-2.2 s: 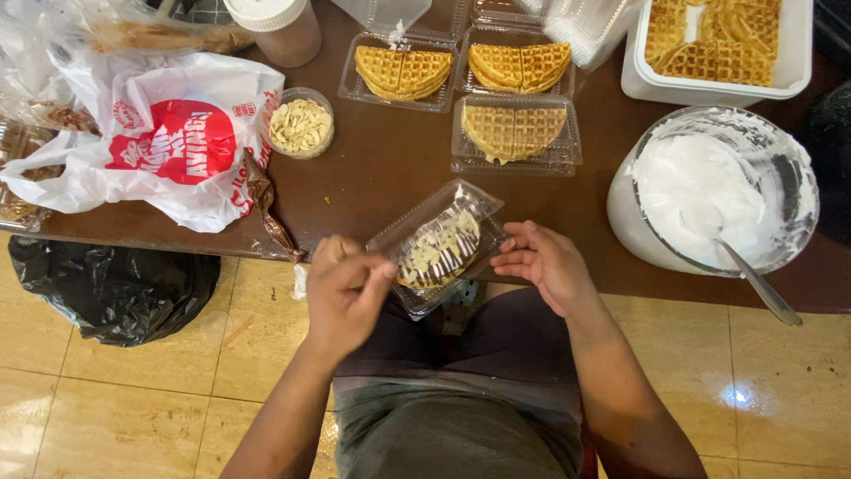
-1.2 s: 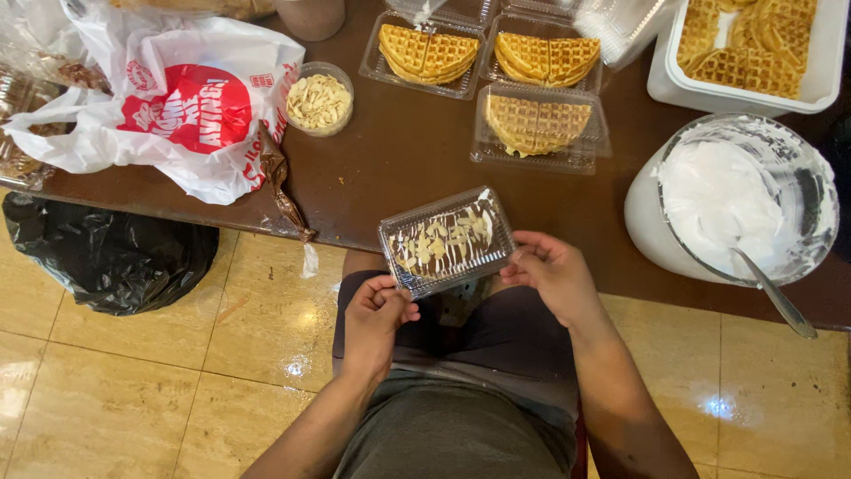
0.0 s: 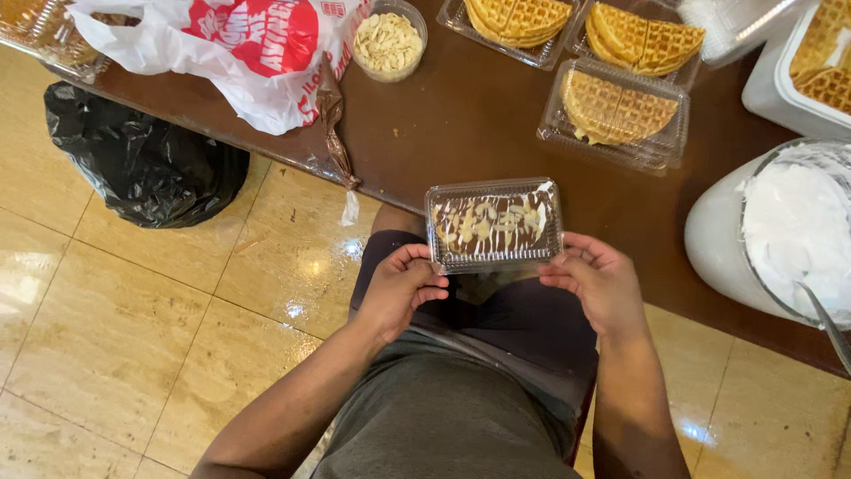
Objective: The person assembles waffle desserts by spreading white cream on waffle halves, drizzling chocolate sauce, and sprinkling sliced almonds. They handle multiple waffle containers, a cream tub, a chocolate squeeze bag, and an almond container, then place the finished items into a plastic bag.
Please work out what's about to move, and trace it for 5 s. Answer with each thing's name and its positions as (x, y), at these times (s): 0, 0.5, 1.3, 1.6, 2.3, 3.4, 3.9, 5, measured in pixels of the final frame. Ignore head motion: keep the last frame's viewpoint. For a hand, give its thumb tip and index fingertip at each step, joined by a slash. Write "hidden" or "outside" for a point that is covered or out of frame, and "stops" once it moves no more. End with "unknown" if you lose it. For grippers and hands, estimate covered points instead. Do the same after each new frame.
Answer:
clear clamshell with almond-topped chocolate waffle: (493, 225) (460, 236) (111, 131) (136, 92) (161, 86) stops
white plastic bag with red print: (246, 37) (246, 37) (246, 37) (246, 37) (284, 13) (284, 44) stops
clear clamshell with waffle half: (616, 112) (616, 112) (616, 112) (616, 112) (616, 112) (616, 112) (616, 112) (530, 198)
left hand: (432, 266)/(434, 255) (399, 272)/(403, 234) (105, 169)/(106, 151) (127, 103)/(140, 107) (292, 37)/(267, 2) (309, 209)/(303, 196) (542, 139)/(540, 80) (475, 238)/(456, 224)
right hand: (564, 259)/(558, 241) (539, 257)/(529, 234) (346, 225)/(347, 193) (429, 236)/(427, 203) (501, 253)/(499, 230) (537, 227)/(537, 211) (605, 225)/(658, 194) (594, 235)/(616, 195)

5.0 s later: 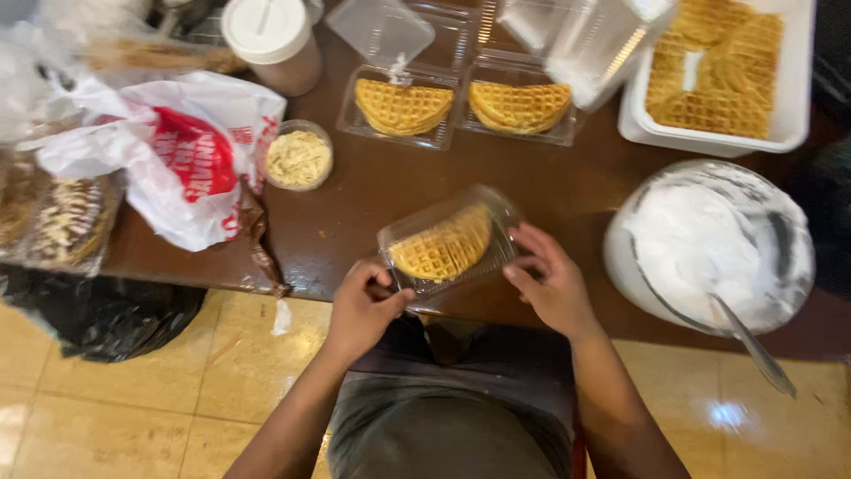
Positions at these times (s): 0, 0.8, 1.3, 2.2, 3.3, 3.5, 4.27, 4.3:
clear clamshell with waffle half: (445, 247) (427, 234) (442, 233) (454, 227) stops
metal spoon: (742, 333) (738, 289) (681, 280) (472, 269) (483, 270) (491, 269) (606, 246) (636, 246)
left hand: (407, 293)/(385, 285) (370, 251)/(372, 258) (398, 258)/(395, 239) (407, 253)/(406, 232) (408, 261)/(410, 238) stops
right hand: (509, 270)/(521, 229) (762, 326)/(769, 349) (704, 311)/(697, 315) (500, 317)/(501, 298) (509, 294)/(509, 280) (522, 288)/(523, 278) (648, 297)/(654, 287) (675, 301)/(682, 293)

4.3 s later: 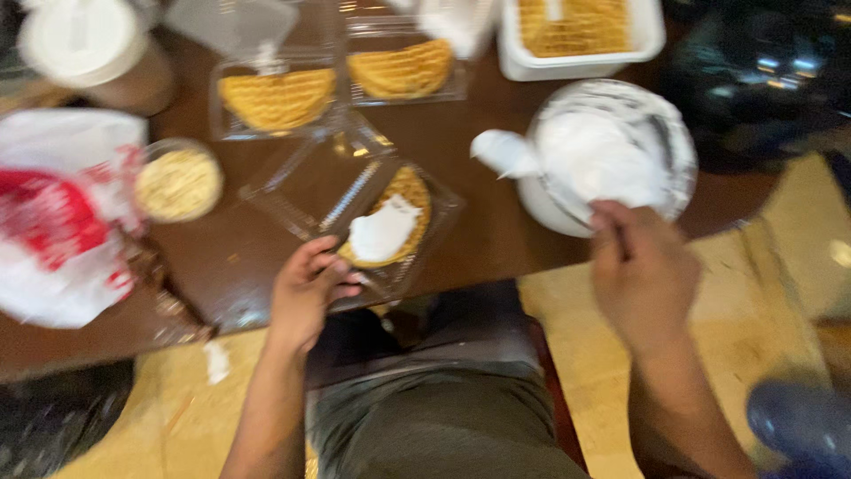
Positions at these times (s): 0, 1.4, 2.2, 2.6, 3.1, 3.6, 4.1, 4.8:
metal spoon: (552, 180) (447, 218) (439, 226) (450, 196) (433, 242) (449, 204) (462, 192) (466, 182)
right hand: (599, 220)/(602, 210) (484, 238)/(481, 228) (478, 241)/(476, 231) (484, 217)/(483, 207) (466, 261)/(464, 248) (479, 219)/(478, 209) (500, 216)/(500, 203) (495, 208)/(495, 193)

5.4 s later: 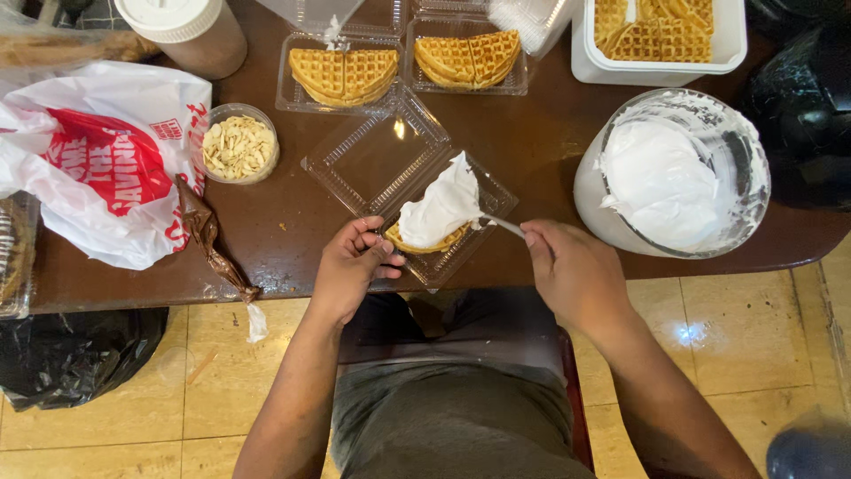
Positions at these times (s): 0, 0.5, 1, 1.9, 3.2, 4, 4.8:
clear clamshell with waffle half: (431, 202) (434, 200) (432, 201) (432, 204) (433, 205) (396, 227) (396, 227)
metal spoon: (496, 221) (455, 248) (481, 241) (497, 240) (520, 218) (638, 244) (712, 239)
chocolate piping bag: (210, 247) (210, 247) (210, 247) (210, 247) (210, 247) (210, 247) (405, 220)
left hand: (386, 243)/(383, 221) (386, 242)/(385, 220) (386, 243)/(384, 220) (384, 244)/(382, 220) (387, 248)/(383, 221) (273, 249)/(261, 235) (389, 218)/(393, 190)
right hand: (532, 236)/(527, 228) (487, 267)/(486, 254) (516, 264)/(514, 248) (527, 270)/(525, 260) (548, 247)/(558, 224) (629, 268)/(635, 265) (397, 221)/(377, 204)

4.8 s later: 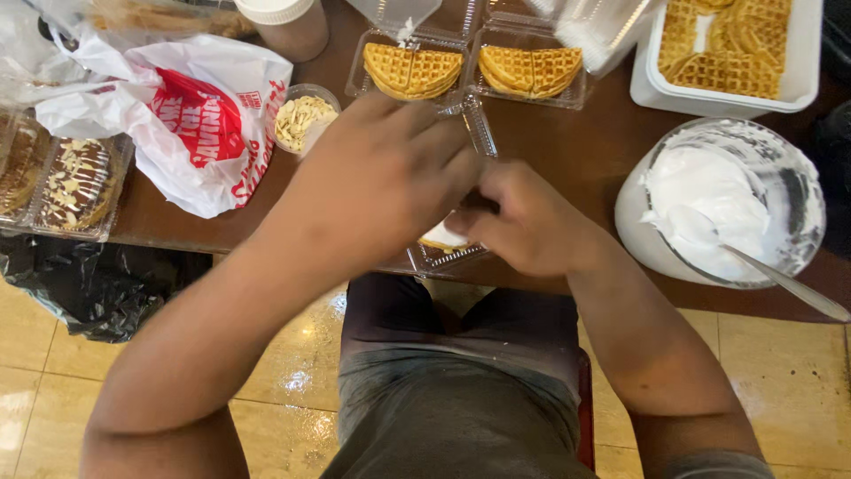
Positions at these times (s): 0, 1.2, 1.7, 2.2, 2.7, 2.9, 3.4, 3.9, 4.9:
chocolate piping bag: (459, 200) (484, 152) (486, 163) (480, 129) (498, 127) (503, 106) (402, 138) (398, 122) (417, 125)
left hand: (448, 191)/(455, 166) (475, 156)/(477, 122) (476, 148)/(476, 110) (452, 75)/(445, 51) (454, 49)/(474, 18) (443, 60)/(463, 13) (300, 180)/(289, 160) (294, 183)/(277, 164) (291, 183)/(276, 167)
right hand: (450, 202)/(434, 185) (492, 145)/(479, 172) (494, 153)/(487, 173) (494, 153)/(495, 174) (506, 143)/(501, 176) (528, 101)/(507, 164) (434, 128)/(443, 186) (429, 114)/(442, 170) (451, 116)/(461, 170)

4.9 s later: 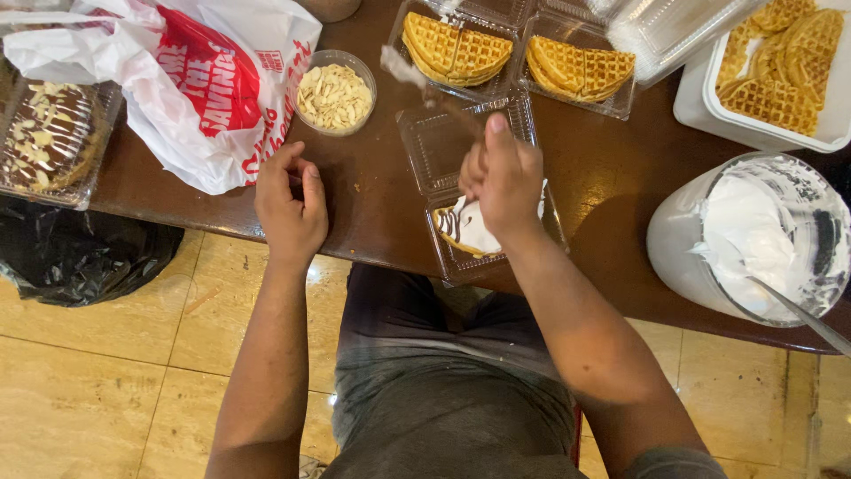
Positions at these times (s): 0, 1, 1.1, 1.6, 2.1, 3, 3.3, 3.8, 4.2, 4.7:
chocolate piping bag: (465, 122) (490, 134) (493, 108) (505, 111) (516, 107) (531, 138) (537, 153) (552, 159) (558, 137) (571, 137)
right hand: (502, 118)/(501, 175) (530, 136)/(516, 187) (530, 109)/(519, 163) (545, 113)/(533, 166) (556, 104)/(545, 159) (570, 134)/(556, 185) (578, 151)/(567, 201) (596, 162)/(579, 207) (597, 138)/(583, 183) (609, 136)/(595, 178)

